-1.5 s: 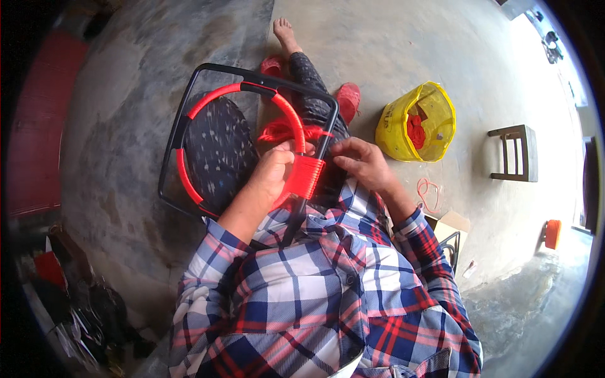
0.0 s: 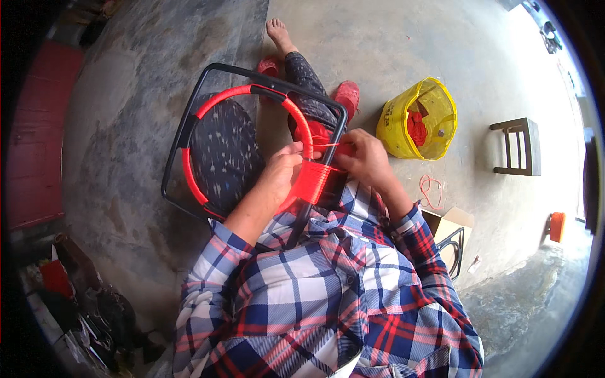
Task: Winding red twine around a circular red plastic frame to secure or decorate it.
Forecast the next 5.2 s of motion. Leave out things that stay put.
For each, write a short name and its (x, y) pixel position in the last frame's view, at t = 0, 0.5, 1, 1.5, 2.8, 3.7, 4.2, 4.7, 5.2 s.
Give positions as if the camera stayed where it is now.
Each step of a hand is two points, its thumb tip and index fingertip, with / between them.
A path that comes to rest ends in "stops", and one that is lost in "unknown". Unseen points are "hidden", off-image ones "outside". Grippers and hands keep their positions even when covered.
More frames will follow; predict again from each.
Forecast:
bundle of red twine: (323, 138) (393, 158) (438, 180) (373, 172) (376, 184) (341, 187) (279, 139) (338, 174) (371, 175)
left hand: (303, 158)/(310, 144) (299, 155)/(309, 142) (297, 153)/(311, 145) (296, 165)/(302, 159) (298, 154)/(309, 154) (289, 144)/(311, 142) (297, 162)/(293, 140) (279, 146)/(280, 137) (282, 134)/(308, 136)
right hand: (340, 159)/(344, 140) (430, 167)/(426, 135) (483, 152)/(467, 116) (362, 167)/(359, 150) (375, 161)/(372, 155) (328, 175)/(320, 136) (310, 163)/(302, 133) (354, 180)/(360, 168) (384, 172)/(378, 159)

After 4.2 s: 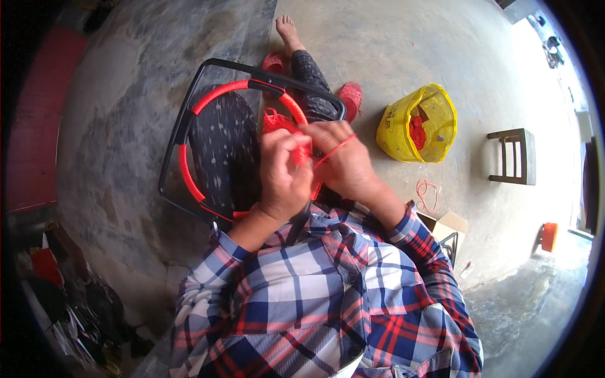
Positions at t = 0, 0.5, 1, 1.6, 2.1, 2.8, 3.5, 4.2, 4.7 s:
bundle of red twine: (286, 135) (342, 174) (373, 177) (358, 184) (356, 183) (368, 171) (368, 180) (429, 171) (311, 138)
left hand: (303, 159)/(301, 136) (283, 142)/(285, 133) (288, 130)/(313, 135) (289, 144)/(304, 151) (301, 154)/(302, 151) (301, 158)/(316, 155) (302, 159)/(314, 155) (293, 150)/(308, 145) (284, 157)/(286, 130)
right hand: (315, 161)/(309, 130) (357, 180)/(363, 169) (386, 174)/(380, 161) (345, 180)/(340, 175) (340, 180)/(339, 176) (379, 149)/(376, 154) (369, 166)/(368, 170) (445, 163)/(442, 154) (322, 136)/(328, 109)

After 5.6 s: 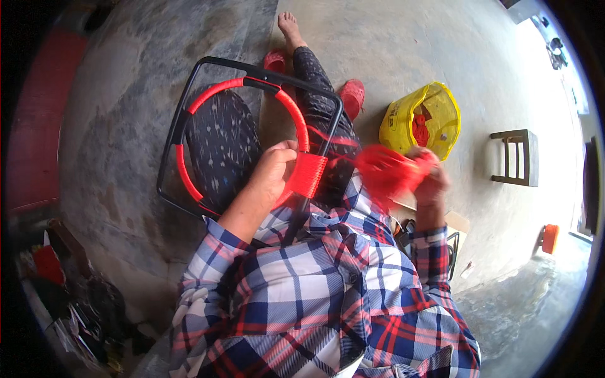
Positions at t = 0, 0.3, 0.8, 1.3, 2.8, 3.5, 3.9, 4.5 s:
bundle of red twine: (393, 171) (467, 182) (376, 174) (380, 190) (340, 123) (405, 170) (369, 180) (367, 182)
left hand: (295, 155)/(302, 144) (294, 147)/(304, 138) (297, 144)/(299, 145) (320, 164)/(320, 149) (291, 139)/(289, 126) (292, 134)/(315, 132) (299, 151)/(313, 144) (302, 155)/(315, 148)
right hand: (431, 167)/(416, 155) (476, 161)/(468, 149) (363, 166)/(362, 155) (374, 185)/(370, 172) (354, 125)/(353, 118) (409, 147)/(402, 146) (351, 166)/(357, 167) (351, 166)/(355, 170)

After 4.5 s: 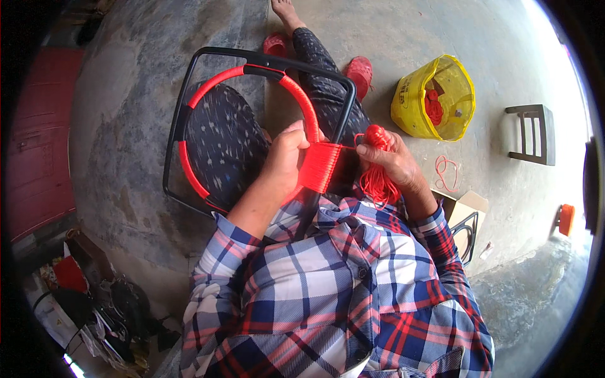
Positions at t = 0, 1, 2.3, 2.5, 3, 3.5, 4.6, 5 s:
bundle of red twine: (377, 166) (378, 170) (380, 177) (381, 175) (381, 178) (381, 177) (317, 111) (291, 115)
left hand: (306, 142)/(319, 133) (305, 146)/(315, 138) (300, 143)/(315, 134) (302, 143)/(318, 139) (304, 143)/(319, 140) (305, 141)/(319, 139) (291, 142)/(296, 122) (310, 146)/(317, 124)
right hand: (358, 150)/(364, 154) (361, 153)/(365, 156) (363, 165)/(372, 164) (363, 162)/(373, 162) (363, 168)/(375, 169) (362, 165)/(373, 166) (345, 112)/(356, 85) (328, 154)/(327, 137)

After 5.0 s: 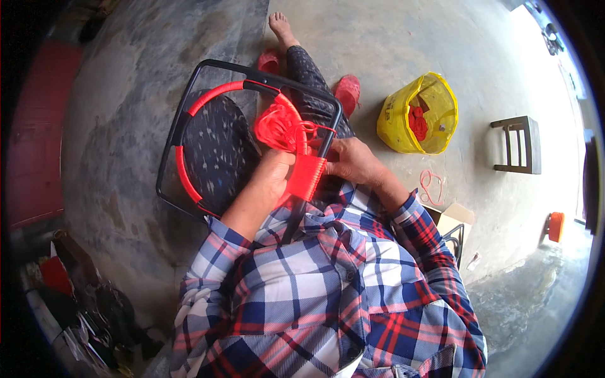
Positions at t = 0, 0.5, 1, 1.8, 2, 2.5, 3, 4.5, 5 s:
bundle of red twine: (283, 129) (368, 148) (398, 178) (371, 185) (374, 189) (370, 198) (379, 196) (360, 177) (335, 165)
left hand: (300, 158)/(306, 138) (297, 152)/(307, 143) (289, 130)/(310, 136) (295, 151)/(305, 144) (294, 151)/(304, 144) (300, 143)/(313, 145) (298, 144)/(307, 155) (293, 150)/(291, 146) (292, 149)/(293, 145)
right hand: (316, 165)/(316, 150) (409, 150)/(387, 139) (424, 141)/(392, 142) (363, 172)/(363, 162) (364, 180)/(364, 168) (359, 195)/(357, 177) (367, 190)/(367, 173) (344, 159)/(343, 153) (322, 144)/(320, 139)

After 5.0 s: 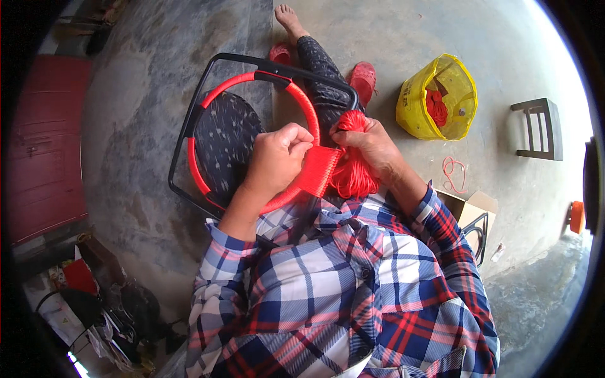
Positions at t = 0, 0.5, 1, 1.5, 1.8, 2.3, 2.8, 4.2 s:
black frame with red ring: (258, 143) (256, 143) (258, 143) (260, 147) (261, 149) (262, 149) (263, 144) (244, 148)
bundle of red twine: (353, 158) (353, 160) (354, 163) (356, 166) (355, 168) (356, 167) (361, 166) (484, 146)
left hand: (305, 143)/(307, 139) (307, 147)/(307, 146) (307, 150)/(307, 148) (306, 148)/(308, 148) (306, 150)/(308, 150) (307, 145)/(310, 144) (311, 148)/(321, 148) (305, 127)/(314, 131)
right hand: (337, 136)/(335, 131) (335, 140)/(336, 139) (336, 143)/(335, 141) (338, 148)/(337, 145) (338, 149)/(337, 146) (340, 147)/(338, 144) (347, 146)/(347, 148) (500, 151)/(497, 129)

